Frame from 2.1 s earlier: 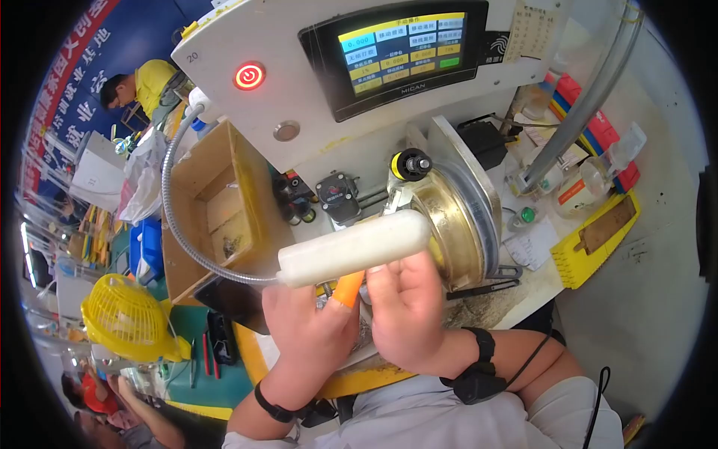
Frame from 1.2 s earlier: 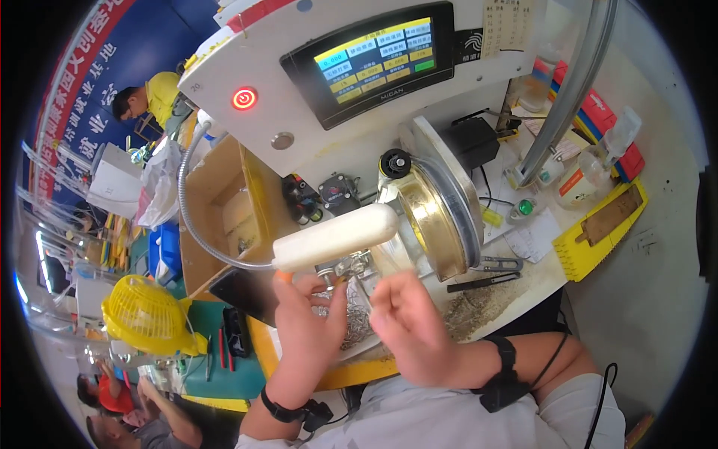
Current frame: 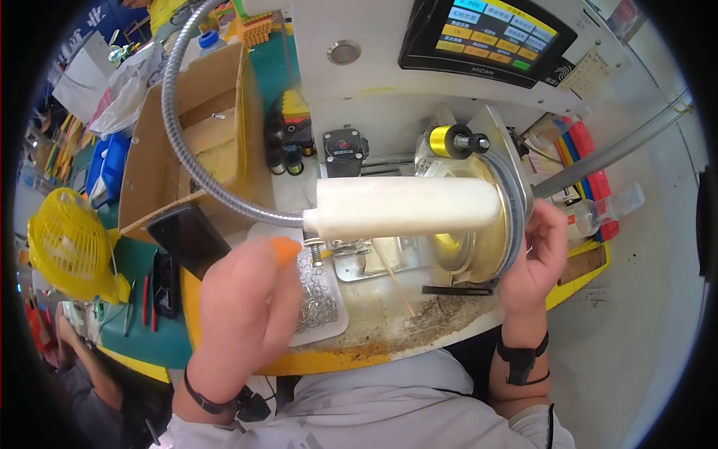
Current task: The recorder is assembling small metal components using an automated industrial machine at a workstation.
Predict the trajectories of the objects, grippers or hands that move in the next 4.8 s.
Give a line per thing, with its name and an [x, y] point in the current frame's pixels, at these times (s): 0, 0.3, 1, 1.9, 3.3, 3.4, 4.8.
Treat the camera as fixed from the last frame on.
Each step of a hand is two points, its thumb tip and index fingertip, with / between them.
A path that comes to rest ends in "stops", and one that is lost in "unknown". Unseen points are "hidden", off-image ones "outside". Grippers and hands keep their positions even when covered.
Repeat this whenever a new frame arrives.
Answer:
left hand: [288, 272]/[293, 253] [289, 268]/[294, 250] [293, 268]/[274, 212] [353, 197]/[357, 171] [360, 387]/[372, 390] [359, 386]/[370, 386] [350, 204]/[359, 172]
right hand: [517, 224]/[533, 200] [503, 213]/[513, 201] [423, 360]/[429, 362] [396, 357]/[400, 359] [396, 247]/[375, 251] [394, 247]/[376, 251] [370, 217]/[359, 203]

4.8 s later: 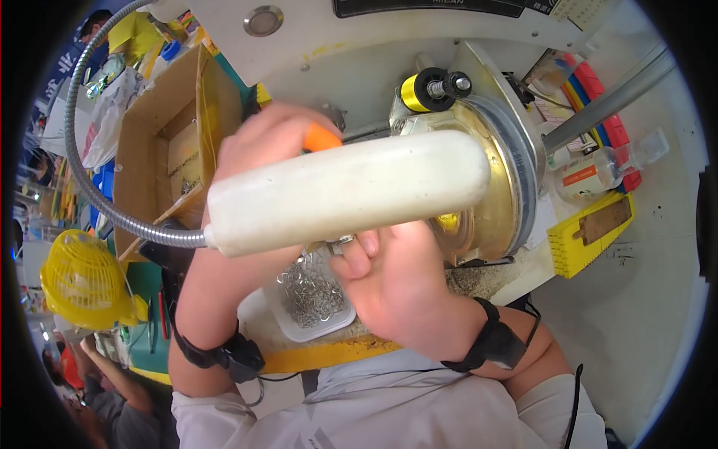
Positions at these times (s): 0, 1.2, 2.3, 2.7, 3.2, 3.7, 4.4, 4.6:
thin wooden stick: [396, 252] [396, 252] [454, 287] [449, 282] [428, 290] [404, 263] stops
left hand: [336, 182]/[340, 146] [366, 318]/[383, 314] [345, 291]/[359, 280] [345, 291]/[356, 284] [346, 293]/[359, 284] [345, 291]/[352, 286] [349, 293]/[352, 290] [347, 294]/[350, 292]
right hand: [365, 193]/[351, 178] [401, 337]/[400, 318] [521, 374]/[524, 345] [525, 370]/[526, 344] [509, 380]/[511, 351] [462, 286]/[469, 252] [514, 244]/[541, 199] [514, 243]/[538, 201]

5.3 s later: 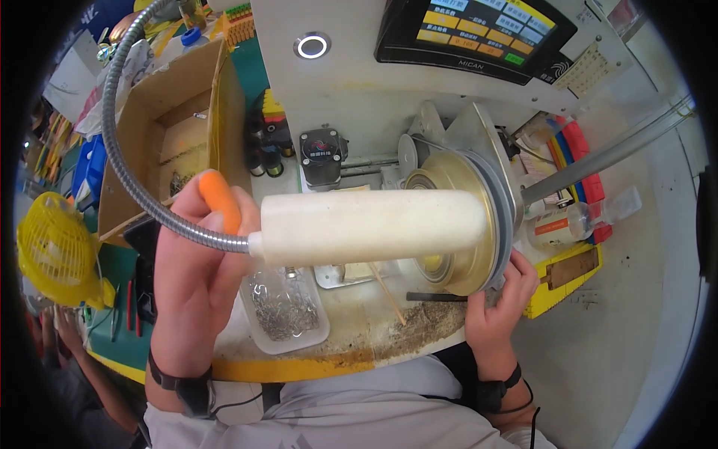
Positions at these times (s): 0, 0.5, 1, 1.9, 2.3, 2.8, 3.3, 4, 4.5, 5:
small metal thread snips: hidden hidden hidden hidden hidden hidden hidden hidden [401, 305] [377, 283]
brass winding wheel with yellow thread spool: [462, 219] [461, 220] [461, 220] [461, 220] [461, 220] [473, 242] [462, 222] stops
left hand: [207, 221]/[237, 179] [248, 250]/[253, 229] [264, 315]/[235, 281] [304, 330]/[319, 334] [306, 331]/[321, 332] [304, 331]/[322, 333] [274, 302]/[266, 272] [326, 284]/[334, 258] [328, 266]/[333, 233] [341, 267]/[362, 228]
right hand: [482, 283]/[500, 254] [463, 296]/[473, 277] [439, 301]/[444, 294] [437, 303]/[443, 297] [430, 314]/[437, 308] [456, 286]/[466, 277] [450, 292]/[459, 289] [466, 302]/[467, 292] [380, 312]/[402, 288] [372, 279]/[386, 264]

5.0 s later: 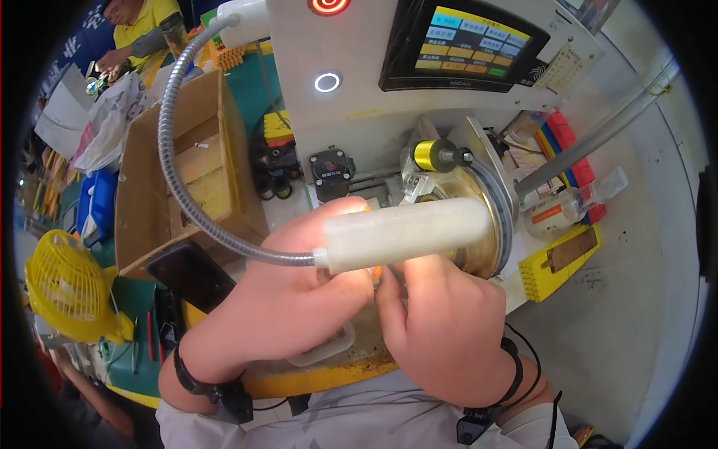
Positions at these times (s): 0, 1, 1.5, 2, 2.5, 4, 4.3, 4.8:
small metal thread snips: [401, 283] [487, 287] [476, 280] [487, 282] [487, 282] [487, 282] hidden hidden
left hand: [368, 273]/[382, 237] [139, 129]/[145, 109] [164, 181]/[149, 108] [333, 284]/[342, 216] [344, 265]/[340, 229] [374, 306]/[376, 305] [368, 309]/[385, 306] [384, 326]/[383, 331]
right hand: [393, 281]/[405, 266] [469, 282]/[481, 271] [472, 296]/[481, 292] [374, 355]/[370, 329] [373, 244]/[366, 244] [415, 364]/[426, 349] [471, 345]/[487, 332] [429, 302]/[420, 294]

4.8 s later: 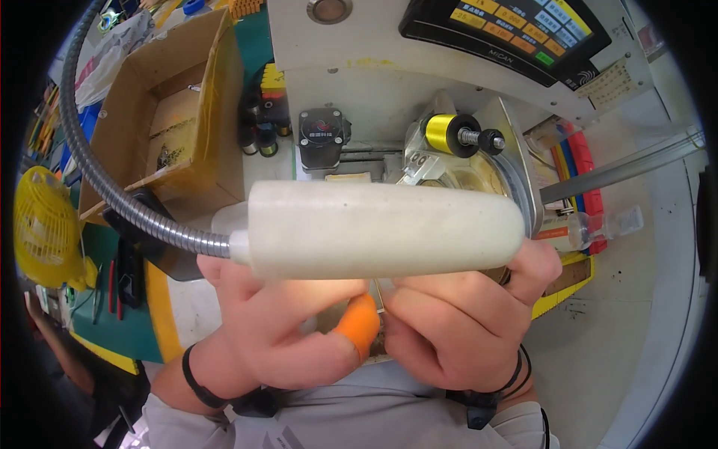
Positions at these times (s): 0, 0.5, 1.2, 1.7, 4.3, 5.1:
small white glue bottle: hidden hidden hidden [569, 374] [616, 344] [535, 212]
left hand: [351, 327]/[349, 335] [342, 324]/[360, 333] [345, 355]/[373, 335] [367, 350]/[368, 328] [365, 341]/[371, 345] [353, 315]/[358, 332]
right hand: [409, 309]/[401, 300] [553, 312]/[581, 258] [662, 260]/[657, 244] [584, 372]/[589, 340] [630, 369]/[632, 343] [624, 229]/[631, 225]

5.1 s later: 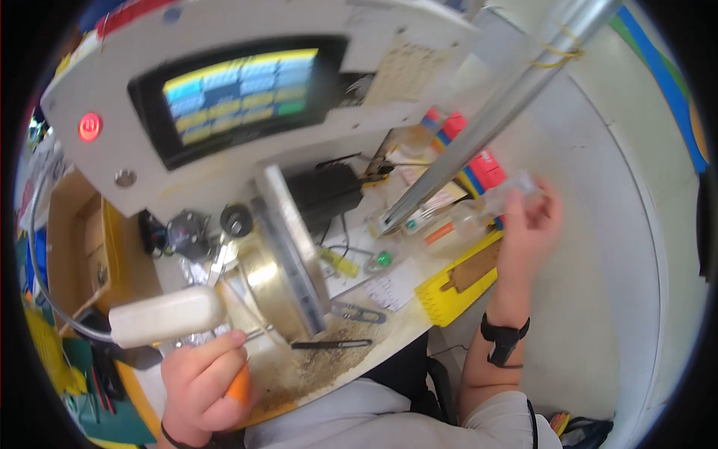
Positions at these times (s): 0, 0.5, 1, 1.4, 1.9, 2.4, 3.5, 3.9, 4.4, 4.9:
black tweezers: [332, 343] [317, 352] [395, 408] [240, 357] [255, 362] [283, 382] [338, 332] [338, 332] [338, 332] hidden
left hand: [251, 367]/[243, 379] [255, 379]/[244, 389] [259, 384]/[248, 393] [258, 383]/[253, 393] [261, 386]/[256, 400] [262, 387]/[255, 398] [220, 340]/[221, 333] [236, 297]/[237, 284] [253, 346]/[259, 335] [355, 393]/[345, 383]
right hand: [517, 197]/[526, 188] [343, 355]/[341, 343] [452, 406]/[407, 404] [269, 389]/[292, 334] [254, 384]/[271, 344] [276, 418]/[276, 357] [350, 318]/[350, 307] [291, 276]/[283, 262] [366, 301]/[364, 296] [364, 371]/[368, 364]

